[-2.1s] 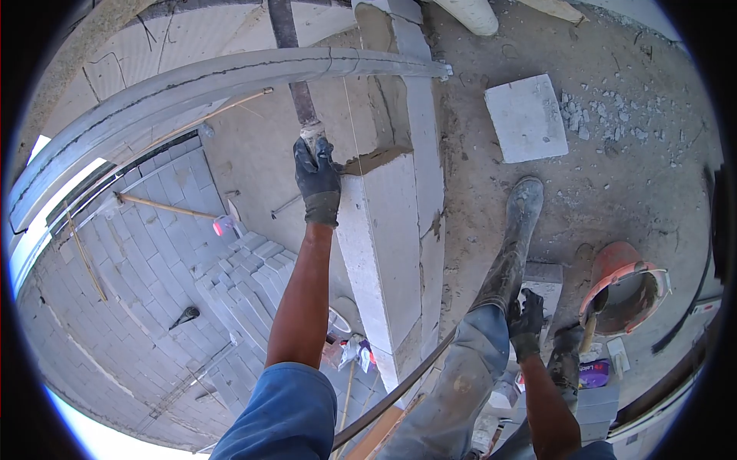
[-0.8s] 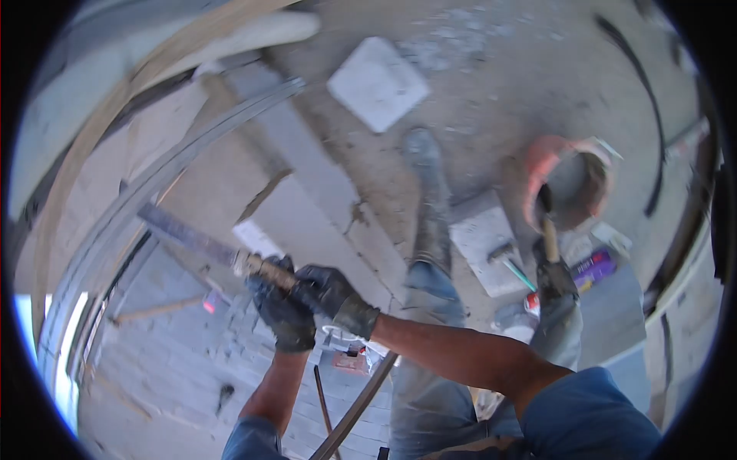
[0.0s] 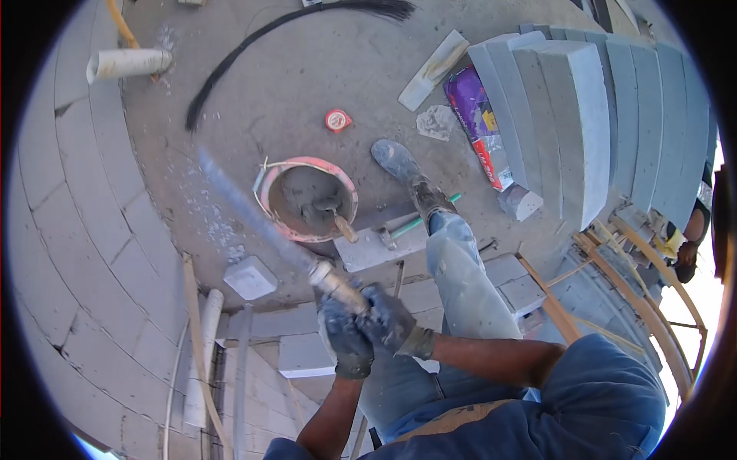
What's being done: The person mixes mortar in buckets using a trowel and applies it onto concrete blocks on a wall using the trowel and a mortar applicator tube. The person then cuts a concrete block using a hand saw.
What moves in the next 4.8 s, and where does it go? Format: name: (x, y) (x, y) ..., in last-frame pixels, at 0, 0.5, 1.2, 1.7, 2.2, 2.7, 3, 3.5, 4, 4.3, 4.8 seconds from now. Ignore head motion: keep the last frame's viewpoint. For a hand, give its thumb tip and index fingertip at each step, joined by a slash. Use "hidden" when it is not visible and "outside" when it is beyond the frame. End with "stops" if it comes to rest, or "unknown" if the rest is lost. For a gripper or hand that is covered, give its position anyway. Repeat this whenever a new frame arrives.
machete with wrapped handle: (280, 239) (458, 147) (453, 242) (370, 293) (366, 286) (354, 290) (335, 281) (336, 280) (360, 264) (399, 252) (421, 246)
orange mortar bucket: (307, 200) (309, 198) (302, 107) (320, 138) stops
wooden-handled pointed trowel: (339, 221) (338, 222) (330, 129) (321, 70) stops
long white concrete block: (382, 242) (382, 242) (382, 242) (382, 242) (400, 222) (397, 183) (391, 189) (386, 179) stops
green-handled mallet: (409, 227) (409, 227) (409, 227) (409, 227) (409, 227) (409, 227) (409, 227) (378, 205) (425, 139) (413, 126) (413, 126)
left hand: (355, 308)/(343, 290) (286, 173)/(271, 173) (291, 97)/(286, 105) (433, 195)/(446, 188) (433, 238)/(436, 236) (416, 159)/(418, 139) (384, 180)/(387, 152) (350, 205)/(354, 195) (406, 147)/(399, 145) (390, 153)/(397, 147) (378, 163)/(376, 153)
right hand: (359, 314)/(363, 299) (490, 200)/(483, 208) (433, 295)/(427, 290) (343, 344)/(334, 340) (341, 328)/(337, 319) (320, 331)/(319, 321) (297, 321)/(295, 310) (299, 313)/(298, 303) (325, 285)/(325, 278) (362, 257)/(363, 252) (390, 238)/(391, 235)

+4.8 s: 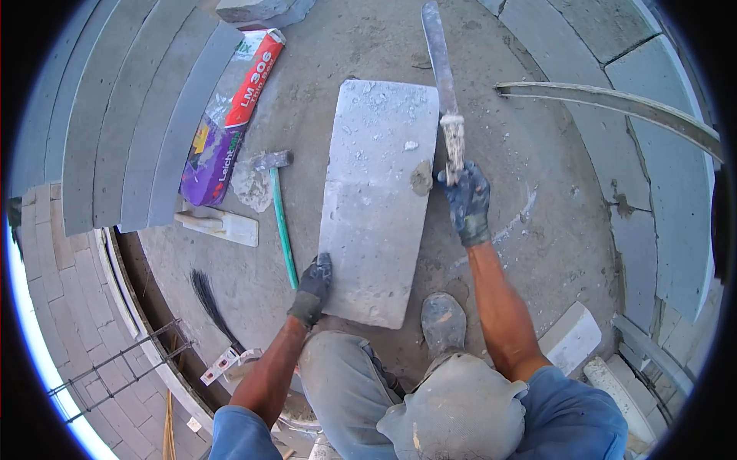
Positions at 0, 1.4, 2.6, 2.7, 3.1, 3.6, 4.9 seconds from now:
machete with wrapped handle: (446, 90) (385, 186) (379, 188) (380, 185) (383, 180) (376, 188) (456, 148)
long white concrete block: (378, 198) (401, 143) (400, 155) (401, 156) (403, 146) (404, 141) (399, 145)
left hand: (325, 259)/(326, 254) (383, 212)/(377, 211) (372, 214)/(382, 212) (371, 215)/(383, 212) (374, 217)/(380, 210) (376, 215)/(376, 210) (379, 218)/(372, 218)
right hand: (458, 168)/(453, 167) (434, 279)/(428, 275) (426, 277)/(434, 272) (427, 277)/(435, 273) (424, 278)/(430, 274) (427, 255)/(417, 264) (468, 233)/(468, 225)

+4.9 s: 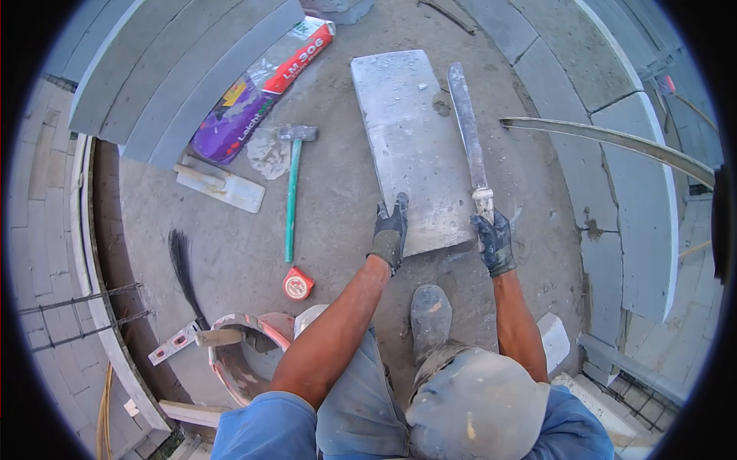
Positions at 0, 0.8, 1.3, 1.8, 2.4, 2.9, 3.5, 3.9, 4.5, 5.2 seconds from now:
machete with wrapped handle: (473, 149) (494, 53) (536, 161) (418, 272) (479, 220) (467, 206) (471, 238) (462, 197) (470, 235) (468, 217)
long white concrete block: (412, 149) (362, 162) (394, 198) (408, 219) (407, 219) (412, 219) (410, 220) (407, 215) (403, 217) (406, 222)
left hand: (398, 196)/(383, 203) (335, 127)/(322, 139) (379, 162)/(367, 160) (387, 179)/(383, 172) (390, 179)/(380, 173) stops
right hand: (473, 220)/(473, 215) (478, 116)/(475, 113) (502, 229)/(504, 221) (461, 334)/(465, 319) (485, 288)/(493, 275) (475, 260)/(483, 245) (478, 304)/(486, 290) (473, 266)/(480, 251) (480, 307)/(487, 297) (479, 278)/(487, 266)

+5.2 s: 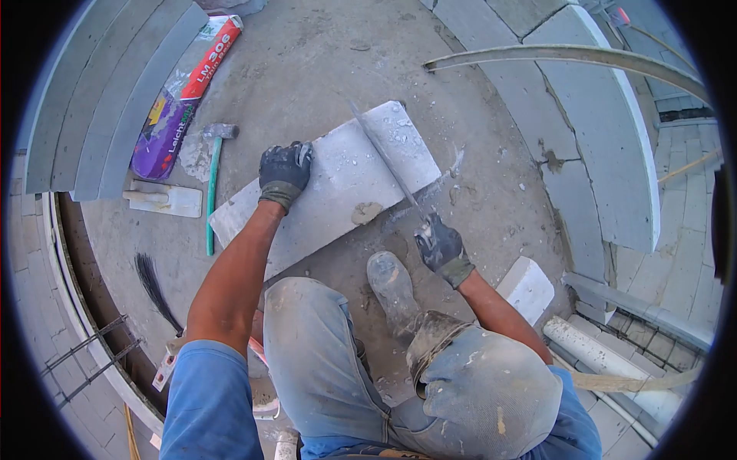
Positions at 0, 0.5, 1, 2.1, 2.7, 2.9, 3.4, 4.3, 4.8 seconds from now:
machete with wrapped handle: (393, 170) (385, 156) (389, 158) (405, 178) (435, 122) (424, 124) (389, 35) (369, 62) (363, 87)
long white concrete block: (330, 190) (328, 186) (330, 185) (332, 187) (328, 189) (328, 189) (298, 132) stops
left hand: (307, 149)/(299, 146) (308, 147)/(300, 145) (309, 149)/(300, 150) (309, 150)/(301, 152) (227, 244)/(246, 244) (230, 247)/(245, 248) (185, 179)/(180, 173) (185, 181)/(180, 166) (183, 180)/(178, 165)
right hand: (420, 232)/(426, 217) (410, 221)/(417, 201) (417, 224)/(425, 204) (419, 241)/(429, 224) (435, 196)/(440, 176) (427, 191)/(431, 182) (396, 118)/(419, 109) (392, 143)/(407, 127) (396, 169)/(412, 151)

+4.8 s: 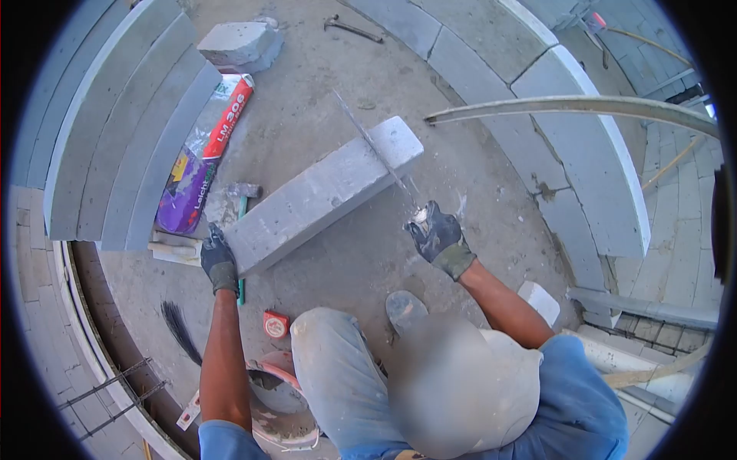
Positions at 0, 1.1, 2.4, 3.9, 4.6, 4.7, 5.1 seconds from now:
machete with wrapped handle: (381, 158) (432, 136) (393, 142) (395, 94) (354, 139) (368, 96) (358, 115)
long white concrete block: (324, 193) (344, 234) (350, 250) (310, 189) stops
left hand: (216, 238)/(210, 223) (238, 298)/(249, 286) (248, 273)/(259, 272) (215, 242)/(213, 252) stops
right hand: (414, 226)/(425, 210) (450, 173)/(443, 169) (399, 178)/(403, 181) (397, 183)/(408, 159) (395, 198)/(407, 188) (395, 183)/(407, 170) (398, 191)/(411, 177)

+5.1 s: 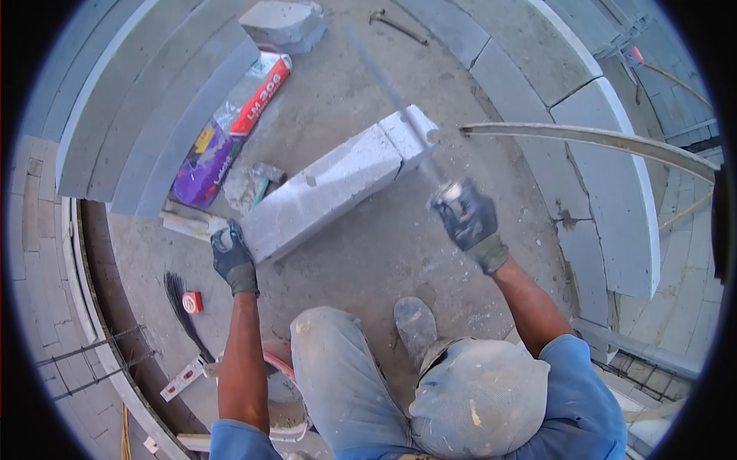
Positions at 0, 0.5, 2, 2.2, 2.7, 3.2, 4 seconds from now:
machete with wrapped handle: (405, 115) (459, 162) (451, 264) (423, 212) (430, 221) (469, 194) (533, 150)
long white concrete block: (337, 183) (365, 231) stops
left hand: (233, 226)/(227, 234) (283, 295)/(276, 284) (273, 246)/(249, 255) stops
right hand: (434, 199)/(448, 187) (463, 222)/(462, 219) (461, 311)/(469, 307) (447, 281)/(455, 277) (448, 287)/(458, 283) (462, 276)/(464, 266) (460, 256)/(463, 247)

